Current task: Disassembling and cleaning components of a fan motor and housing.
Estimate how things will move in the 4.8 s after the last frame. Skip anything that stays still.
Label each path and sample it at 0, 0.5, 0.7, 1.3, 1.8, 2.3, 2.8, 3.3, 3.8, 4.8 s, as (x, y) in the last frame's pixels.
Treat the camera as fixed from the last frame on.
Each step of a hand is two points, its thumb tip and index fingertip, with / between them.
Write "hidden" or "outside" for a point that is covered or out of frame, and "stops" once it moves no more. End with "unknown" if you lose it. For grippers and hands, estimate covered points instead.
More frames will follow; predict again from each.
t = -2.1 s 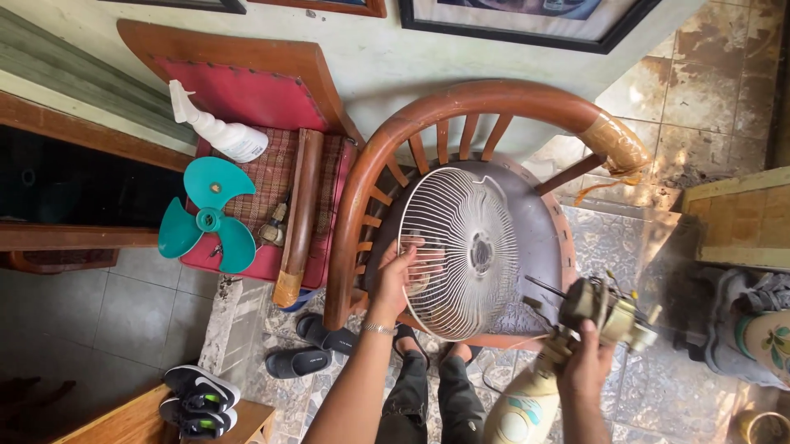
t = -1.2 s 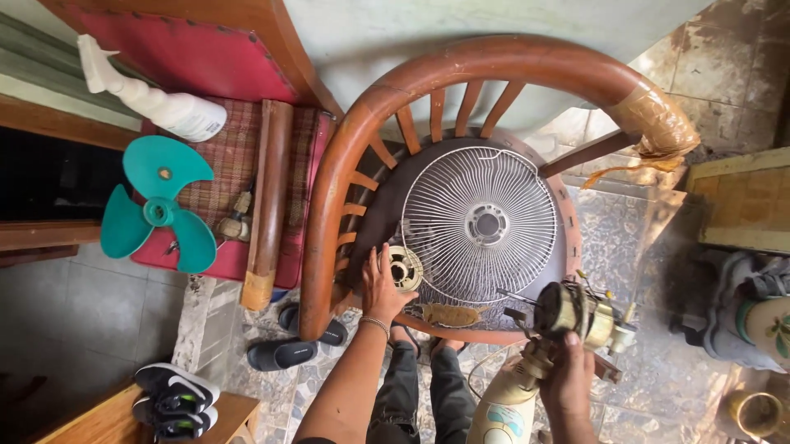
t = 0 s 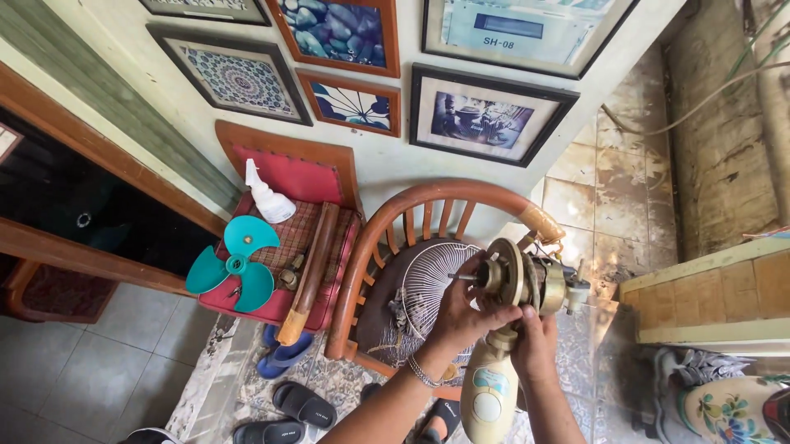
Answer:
fan motor with cream body: (504, 337) (508, 330) (509, 325) (509, 336) (466, 406) (415, 368) (408, 372) (410, 369) (415, 369) (450, 369)
round cream motor cover: (501, 274) (509, 271) (506, 263) (521, 273) (513, 287) (487, 292) (485, 296) (487, 291) (491, 290) (475, 299)
left hand: (514, 316)/(487, 255) (524, 301)/(511, 260) (507, 280)/(507, 262) (550, 311)/(495, 245) (527, 316)/(466, 256) (513, 315)/(444, 265) (511, 316)/(444, 273) (508, 308)/(451, 269) (511, 306)/(455, 267) (451, 292)/(457, 288)
right hand: (530, 310)/(526, 290) (547, 293)/(532, 273) (550, 285)/(537, 260) (565, 288)/(529, 266) (555, 286)/(513, 260) (523, 285)/(484, 267) (518, 283)/(481, 266) (514, 281)/(481, 267) (515, 284)/(483, 271) (507, 294)/(459, 299)

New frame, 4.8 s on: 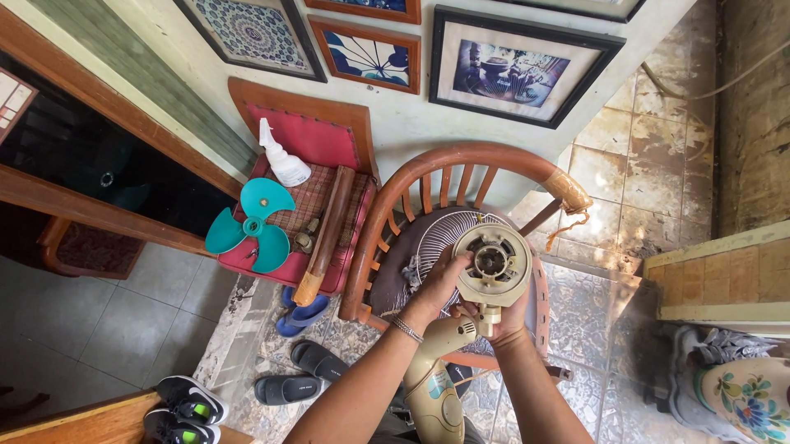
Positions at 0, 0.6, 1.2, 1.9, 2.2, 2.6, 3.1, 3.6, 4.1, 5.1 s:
fan motor with cream body: (462, 331) (463, 324) (476, 319) (474, 316) (474, 316) (473, 319) (462, 312) (439, 307) (436, 302) (428, 303)
round cream motor cover: (491, 263) (474, 258) (479, 257) (491, 255) (490, 257) (489, 263) (478, 259) (448, 263) (446, 261) (427, 266)
left hand: (467, 255)/(474, 252) (449, 253)/(466, 251) (452, 248)/(465, 241) (466, 244)/(477, 238) (460, 237)/(471, 232) (467, 249)/(478, 244) (458, 248)/(466, 244) (430, 253)/(440, 253) (431, 251)/(437, 249) (412, 259)/(418, 258)
right hand: (526, 259)/(475, 262) (503, 260)/(472, 257) (498, 269)/(492, 262) (517, 249)/(514, 230) (522, 249)/(515, 233) (521, 255)/(504, 248) (507, 252)/(491, 245) (471, 254)/(460, 248) (467, 253)/(456, 245) (496, 266)/(502, 269)

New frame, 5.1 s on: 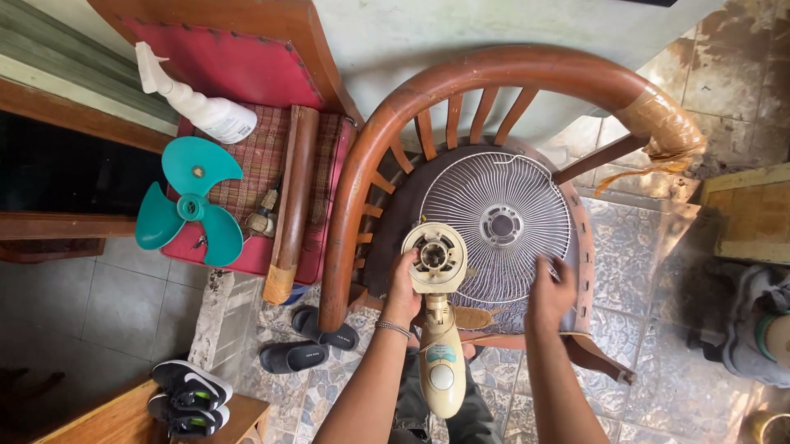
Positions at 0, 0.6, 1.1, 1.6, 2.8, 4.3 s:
white wire fan grille: (497, 227) (539, 227) (684, 296) (604, 257) (577, 239) (540, 258)
fan motor with cream body: (437, 311) (434, 308) (462, 294) (475, 290) (451, 294) (432, 296)
round cream motor cover: (434, 257) (427, 255) (469, 238) (481, 231) (461, 239) (439, 244)
left hand: (413, 250)/(421, 244) (405, 248)/(419, 245) (449, 231)/(456, 228) (460, 225)/(466, 222) (440, 233)/(445, 226) (414, 229)/(425, 228)
right hand: (535, 256)/(541, 253) (577, 287)/(578, 290) (648, 350)/(660, 355) (558, 321)/(570, 313) (514, 251)/(534, 240) (458, 247)/(458, 237)

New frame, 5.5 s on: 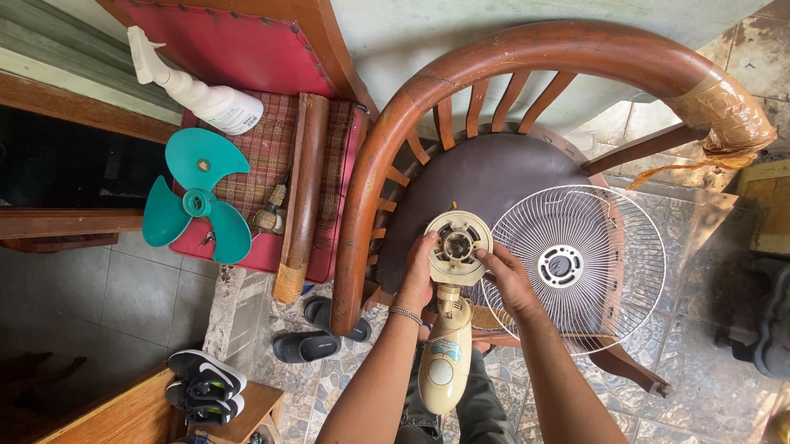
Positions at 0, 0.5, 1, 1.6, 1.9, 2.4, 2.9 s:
left hand: (431, 233)/(441, 229) (440, 249)/(443, 233) (444, 251)/(443, 232) (441, 249)/(440, 229) (441, 247)/(440, 227) (438, 249)/(438, 228) (442, 259)/(439, 237)
right hand: (481, 250)/(476, 241) (480, 248)/(475, 240) (480, 248)/(475, 241) (469, 260)/(478, 260) (466, 256)/(473, 259) (621, 277)/(602, 286) (664, 314)/(692, 310)

